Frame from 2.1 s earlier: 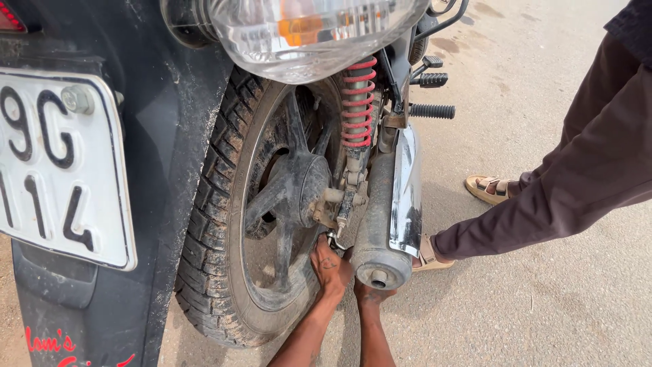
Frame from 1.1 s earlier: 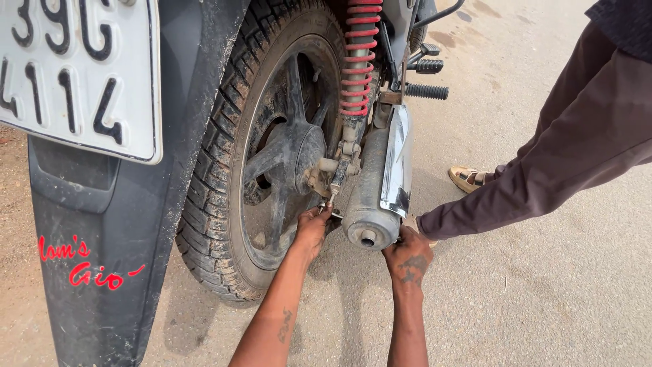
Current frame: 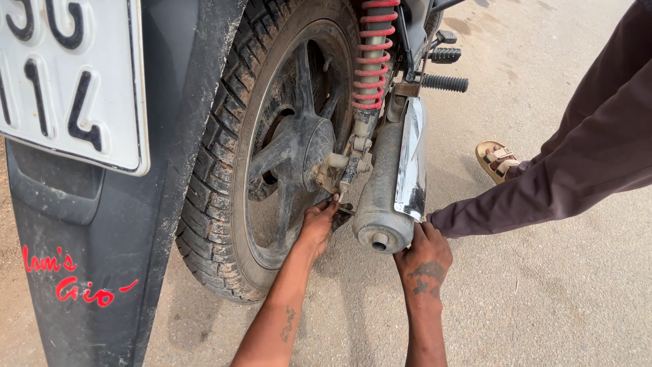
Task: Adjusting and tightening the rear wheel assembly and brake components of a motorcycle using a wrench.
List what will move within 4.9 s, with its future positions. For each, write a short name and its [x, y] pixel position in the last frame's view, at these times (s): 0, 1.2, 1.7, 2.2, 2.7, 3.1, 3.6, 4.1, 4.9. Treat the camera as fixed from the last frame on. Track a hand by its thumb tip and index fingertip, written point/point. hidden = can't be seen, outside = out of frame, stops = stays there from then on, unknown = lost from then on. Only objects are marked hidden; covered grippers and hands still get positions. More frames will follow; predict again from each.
silver double-ended ring wrench: [375, 218] [371, 223] [364, 225] [359, 226] [349, 227] [341, 228] [350, 219] [364, 205] [357, 295]
left hand: [337, 199]/[343, 201] [353, 216]/[340, 201] [351, 215]/[338, 206] [346, 222]/[334, 214] [337, 216]/[326, 204] [338, 208]/[328, 211] [339, 211]/[318, 198] [391, 142]/[403, 127] unknown
right hand: [395, 231]/[410, 230] [383, 233]/[404, 225] [382, 233]/[394, 231] [370, 235]/[383, 229] [326, 244]/[344, 221] [344, 243]/[345, 231] [323, 254]/[322, 249] [427, 214]/[381, 193] [349, 276]/[331, 285]

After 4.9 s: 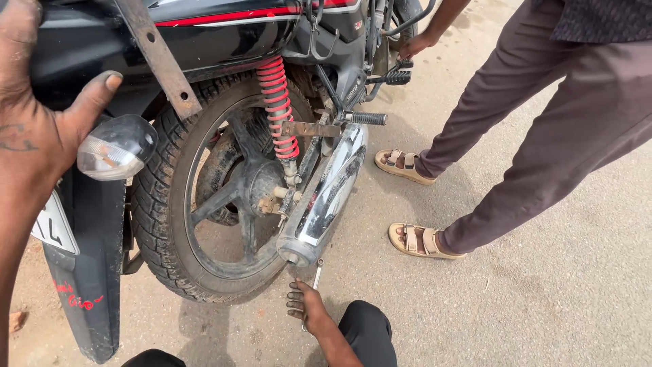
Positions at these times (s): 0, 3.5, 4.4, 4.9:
silver double-ended ring wrench: [313, 292] [314, 280] [316, 276] [288, 245]
left hand: [109, 85]/[47, 24] [32, 95]/[32, 106] [268, 206]/[270, 207] [273, 209]/[275, 206]
right hand: [304, 277]/[293, 284] [310, 270]/[308, 272] [309, 259]/[311, 258] [283, 229]/[282, 234]

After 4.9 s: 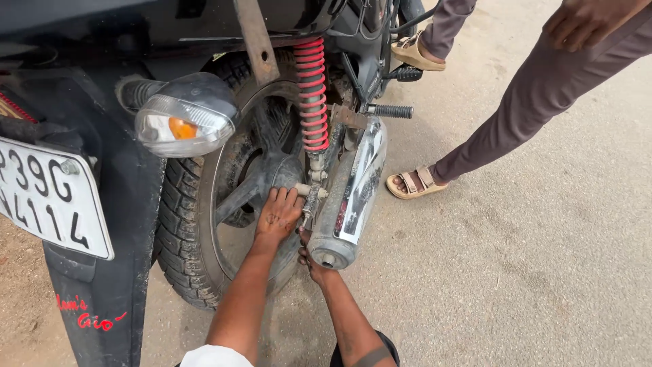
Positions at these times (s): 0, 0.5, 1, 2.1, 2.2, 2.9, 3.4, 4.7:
silver double-ended ring wrench: [307, 248] [305, 241] hidden hidden [328, 264] [319, 283] [328, 257] [337, 258]
left hand: [293, 208]/[295, 205] [297, 219]/[298, 208] [282, 221]/[290, 207] [300, 320]/[286, 293] [293, 360]/[294, 322] [302, 302]/[293, 272] [300, 298]/[290, 270] [296, 302]/[288, 277]
right hand: [302, 230]/[300, 236] [299, 228]/[299, 237] [326, 231]/[319, 235] [319, 259]/[324, 262] [316, 266]/[320, 266] [323, 289]/[318, 290] [324, 262]/[329, 259] [324, 252]/[332, 249]

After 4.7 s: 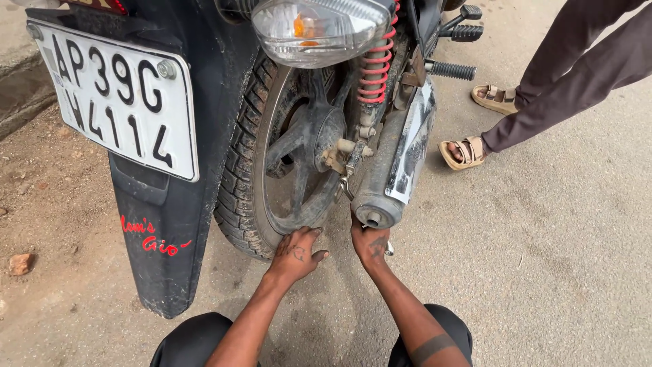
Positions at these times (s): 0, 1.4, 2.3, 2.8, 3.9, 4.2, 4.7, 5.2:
silver double-ended ring wrench: [367, 217] [371, 210] [371, 205] [373, 202] [365, 204] [365, 207] [360, 209] [363, 204]
left hand: [324, 255]/[317, 231] [325, 251]/[316, 227] [318, 253]/[314, 229] [318, 254]/[314, 230] [291, 237]/[291, 211] [297, 238]/[299, 213] [295, 245]/[297, 219] [298, 244]/[301, 219]
right hand: [355, 210]/[362, 208] [361, 213]/[364, 212] [365, 213]/[369, 213] [375, 213]/[380, 210] [362, 212]/[376, 207] [360, 203]/[372, 197] [360, 199]/[368, 191] [364, 219]/[368, 209]

